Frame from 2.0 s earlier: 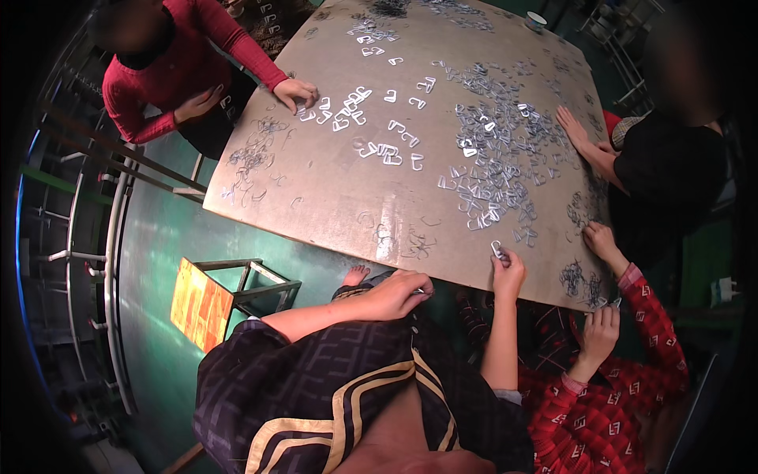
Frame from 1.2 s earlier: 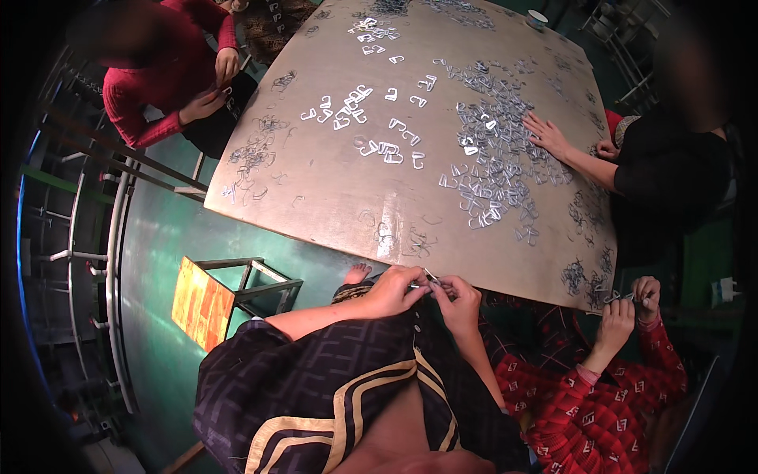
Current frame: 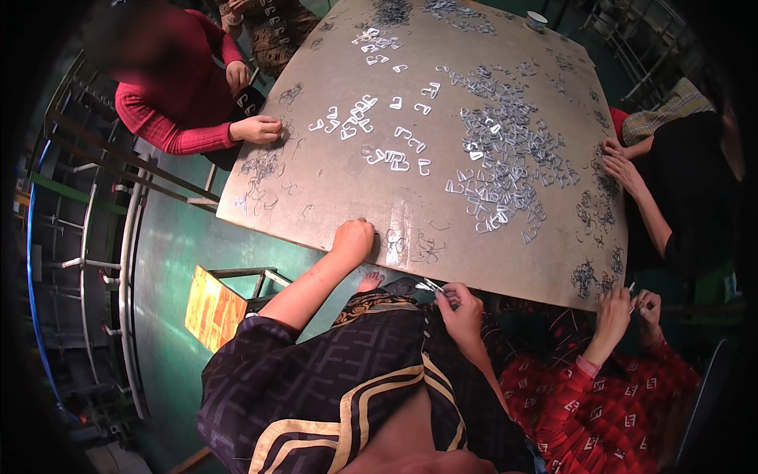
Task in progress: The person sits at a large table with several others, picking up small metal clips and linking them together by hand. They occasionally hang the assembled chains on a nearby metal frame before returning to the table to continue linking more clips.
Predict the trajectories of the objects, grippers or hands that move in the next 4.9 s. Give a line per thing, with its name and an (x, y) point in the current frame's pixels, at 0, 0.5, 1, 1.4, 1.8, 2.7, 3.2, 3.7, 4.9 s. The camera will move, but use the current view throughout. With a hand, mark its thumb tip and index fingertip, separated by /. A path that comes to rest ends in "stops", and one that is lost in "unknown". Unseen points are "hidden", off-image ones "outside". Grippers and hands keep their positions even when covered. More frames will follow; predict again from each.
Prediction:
chain of linked metal clips: (429, 287) (427, 284) (429, 287) (430, 290) (427, 295) (447, 287) (428, 283) (436, 282) (425, 282)
silver metal clip: hidden hidden hidden hidden (512, 225) (455, 276) (444, 279) stops
thin wire hook: (374, 236) (383, 239) (426, 280) hidden hidden hidden hidden hidden hidden
left hand: (368, 234)/(363, 235) (374, 237)/(372, 233) (425, 286)/(423, 281) (430, 297)/(429, 291) (436, 301)/(437, 294) (446, 296)/(444, 288) (412, 277)/(413, 264) (335, 203)/(319, 189) (292, 171)/(288, 166)
right hand: (437, 294)/(443, 291) (431, 290)/(436, 288) (429, 293)/(433, 289) (492, 249)/(498, 239) (505, 230)/(512, 224) (459, 286)/(463, 284) (447, 288)/(455, 286) (450, 288)/(457, 287) (450, 293)/(457, 292)

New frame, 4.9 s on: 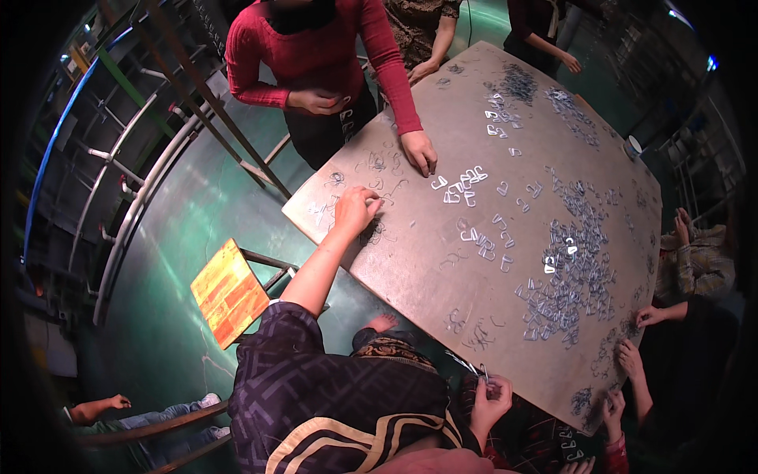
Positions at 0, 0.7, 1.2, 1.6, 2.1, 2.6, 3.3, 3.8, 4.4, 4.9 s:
chain of linked metal clips: (464, 364) (470, 368) (475, 369) (475, 371) (471, 367) (466, 368) (466, 367) (474, 376) (460, 382) (458, 386)
bunch of thin wire hooks: hidden hidden (407, 188) (411, 191) (420, 260) (429, 263) stops
thin wire hook: hidden hidden hidden hidden hidden hidden (470, 305) (476, 371) hidden hidden
left hand: (378, 205)/(376, 198) (392, 161)/(380, 145) (468, 203)/(460, 184) (429, 193)/(424, 177) (417, 231)/(419, 226) (423, 185)/(421, 185) (461, 306)/(462, 301) (471, 379)/(473, 373) (464, 389)/(466, 385) (462, 394)/(463, 389)
right hand: (481, 381)/(488, 382) (476, 381)/(482, 383) (482, 383)/(488, 385) (480, 384)/(485, 387) (477, 380)/(483, 382) (469, 380)/(475, 381) (469, 376)/(475, 374) (473, 379)/(479, 377) (525, 338)/(529, 326) (523, 336)/(530, 327)

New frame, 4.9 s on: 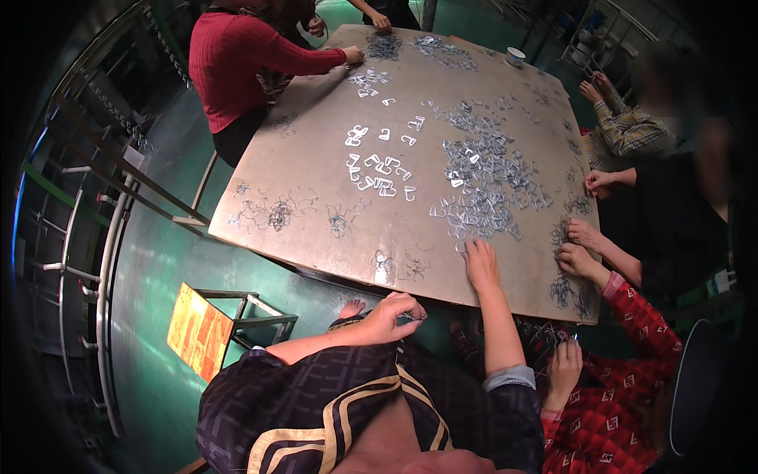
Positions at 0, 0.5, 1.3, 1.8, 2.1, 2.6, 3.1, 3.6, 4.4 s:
chain of linked metal clips: (409, 318) (412, 315) (409, 307) (405, 309) (401, 306) (405, 308) (409, 304) (418, 301) (416, 311)
silver metal clip: (463, 246) (441, 268) (422, 299) (415, 302) (413, 301) (414, 303) (413, 301) (424, 298) hidden
thin wire hook: hidden hidden hidden hidden hidden (330, 224) (350, 228) (414, 294) hidden
left hand: (417, 324)/(415, 318) (421, 318)/(419, 314) (356, 240)/(355, 235) (316, 223)/(313, 224) (298, 231)/(296, 230) (328, 227)/(326, 225) (352, 236)/(348, 235) (412, 303)/(410, 298) (424, 317)/(426, 312)
right hand: (465, 255)/(468, 244) (445, 272)/(445, 263) (429, 306)/(431, 292) (422, 311)/(424, 295) (420, 310)/(421, 294) (421, 312)/(423, 295) (419, 309)/(423, 290) (421, 308)/(428, 286) (483, 247)/(487, 235)

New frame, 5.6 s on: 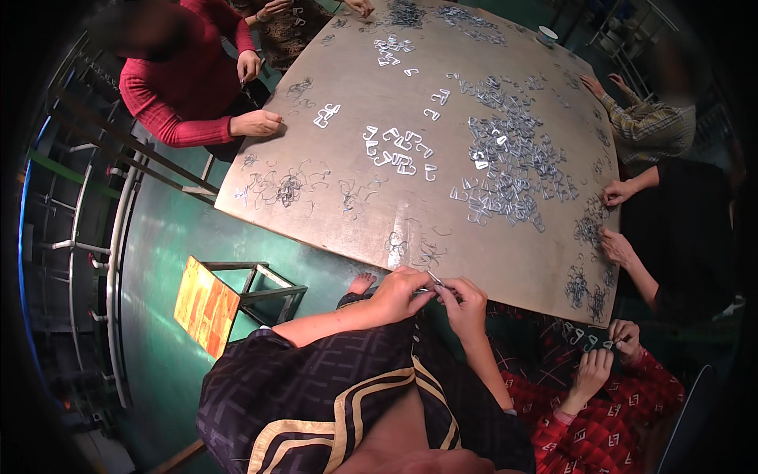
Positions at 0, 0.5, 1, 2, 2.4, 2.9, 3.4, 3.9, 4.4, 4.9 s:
chain of linked metal clips: (423, 289) (421, 292) (435, 290) (439, 295) (438, 295) (436, 297) (425, 284) (434, 280) (426, 286) (436, 289)
silver metal clip: hidden hidden hidden hidden (514, 217) (517, 217) (474, 245) (453, 264) (444, 281) (446, 285)
left hand: (430, 296)/(428, 289) (359, 198)/(355, 198) (359, 189)/(356, 188) (439, 299)/(439, 292) (439, 304)/(440, 298) (443, 305)/(445, 297) (439, 290)/(438, 281) (439, 287)/(440, 277) (319, 182)/(318, 185) (321, 182)/(319, 184)
right hand: (440, 287)/(441, 283) (443, 294)/(444, 293) (440, 298)/(443, 296) (494, 251)/(497, 248) (505, 218)/(520, 221) (509, 222)/(523, 223) (468, 246)/(471, 238) (457, 273)/(460, 264) (454, 287)/(456, 281) (457, 294)/(458, 284)

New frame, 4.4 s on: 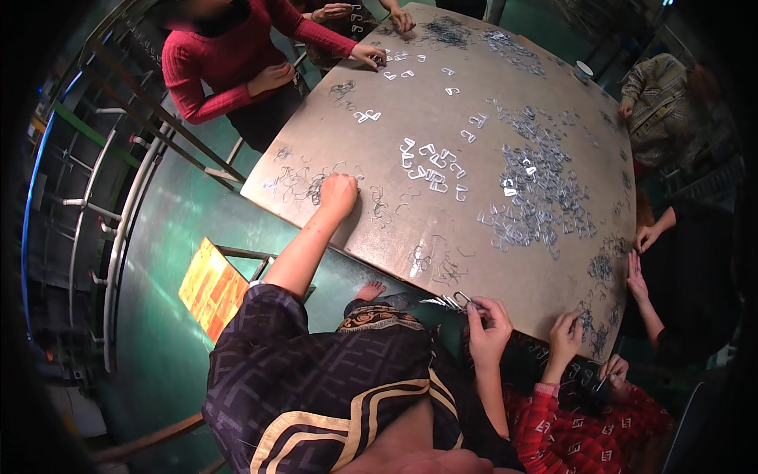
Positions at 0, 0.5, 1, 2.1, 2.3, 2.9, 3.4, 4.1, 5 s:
chain of linked metal clips: (444, 302) (452, 306) (448, 305) (471, 310) (469, 312) (465, 321) (451, 316) (460, 300) (454, 315)
silver metal clip: hidden hidden hidden hidden hidden hidden (521, 232) (473, 286) (469, 317)
thin wire hook: hidden hidden (377, 183) (435, 259) (465, 304) hidden hidden hidden hidden
left hand: (350, 186)/(348, 188) (351, 186)/(349, 188) (371, 187)/(370, 187) (432, 262)/(433, 257) (458, 313)/(459, 305) (468, 329)/(469, 324) (456, 326)/(459, 320) (460, 305)/(461, 298) (392, 204)/(390, 203)
right hand: (471, 307)/(474, 301) (472, 314)/(475, 304) (465, 314)/(472, 302) (475, 318)/(493, 305) (472, 320)/(490, 306) (502, 283)/(507, 269) (517, 241)/(522, 229) (475, 294)/(475, 296) (477, 326)/(481, 327)

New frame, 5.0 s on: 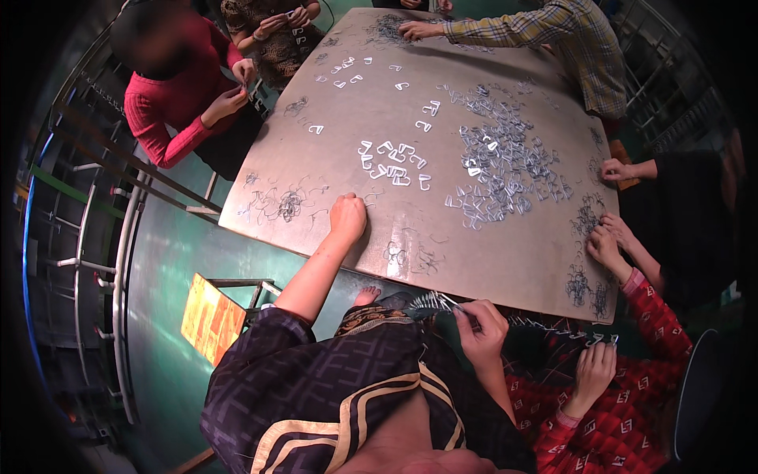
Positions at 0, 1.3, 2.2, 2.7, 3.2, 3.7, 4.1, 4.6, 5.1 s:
chain of linked metal clips: (434, 302) (494, 329) outside outside outside hidden outside outside outside
left hand: (361, 207)/(359, 206) (490, 329)/(495, 324) (470, 287)/(474, 284) (472, 279)/(476, 277) (477, 269)/(479, 265) (498, 284)/(502, 279) stops
right hand: (459, 308)/(462, 309) (488, 333)/(495, 334) outside unknown

